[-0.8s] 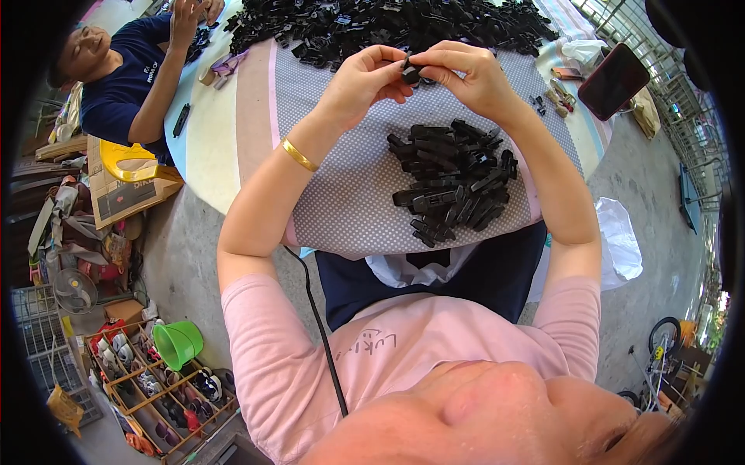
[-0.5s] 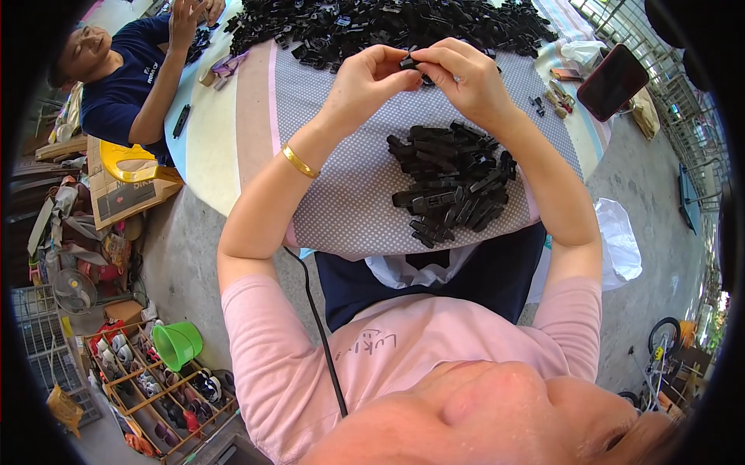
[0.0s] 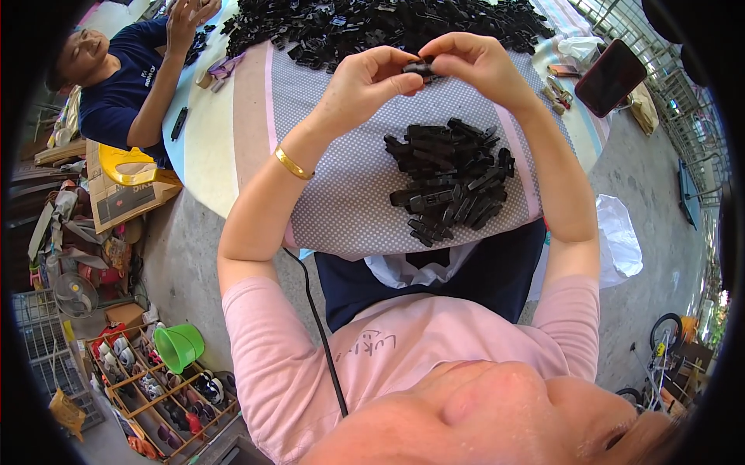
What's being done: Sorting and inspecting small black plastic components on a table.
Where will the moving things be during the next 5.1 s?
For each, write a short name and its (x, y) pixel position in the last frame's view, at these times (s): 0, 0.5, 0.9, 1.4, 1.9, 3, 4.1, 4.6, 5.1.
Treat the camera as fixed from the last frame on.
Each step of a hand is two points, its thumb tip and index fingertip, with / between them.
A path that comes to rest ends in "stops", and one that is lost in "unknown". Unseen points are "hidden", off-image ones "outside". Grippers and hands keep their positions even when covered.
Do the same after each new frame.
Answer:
black plastic clip: (420, 71) (443, 149) (443, 149) (443, 149) (443, 149) hidden hidden hidden hidden
black plastic clip: hidden (381, 69) (387, 78) (400, 66) (405, 66) hidden hidden hidden hidden
small black plastic piece: hidden (423, 84) (422, 71) (411, 68) (413, 66) hidden hidden hidden hidden
black plastic clip: hidden hidden hidden hidden hidden (392, 64) (401, 63) (409, 62) (436, 99)
small black plastic piece: hidden hidden hidden hidden hidden (406, 81) (421, 54) (435, 59) hidden
left hand: (414, 85)/(418, 69) (385, 70)/(383, 59) (380, 75)/(385, 69) (386, 62)/(395, 54) (393, 65)/(403, 58) (384, 73)/(389, 61) (390, 61)/(398, 52) (406, 75)/(403, 56) (424, 111)/(437, 88)
right hand: (433, 63)/(420, 47) (435, 85)/(430, 75) (434, 72)/(426, 62) (424, 70)/(408, 59) (427, 69)/(413, 55) (419, 83)/(406, 74) (416, 64)/(411, 47) (421, 69)/(414, 41) (460, 45)/(452, 36)

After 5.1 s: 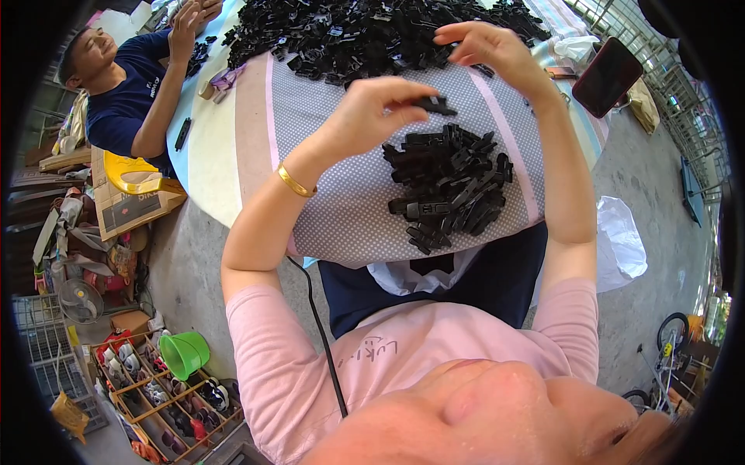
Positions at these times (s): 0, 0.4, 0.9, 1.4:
black plastic clip: (433, 106) (443, 152) stops
black plastic clip: hidden (391, 89) (395, 70) (395, 73)
small black plastic piece: hidden (456, 68) (411, 70) (406, 73)
left hand: (421, 119)/(433, 95) (393, 94)/(396, 79) (383, 68)/(393, 60) (389, 75)/(394, 58)
right hand: (455, 51)/(447, 42) (467, 73)/(463, 61) (421, 74)/(406, 63) (412, 75)/(404, 65)

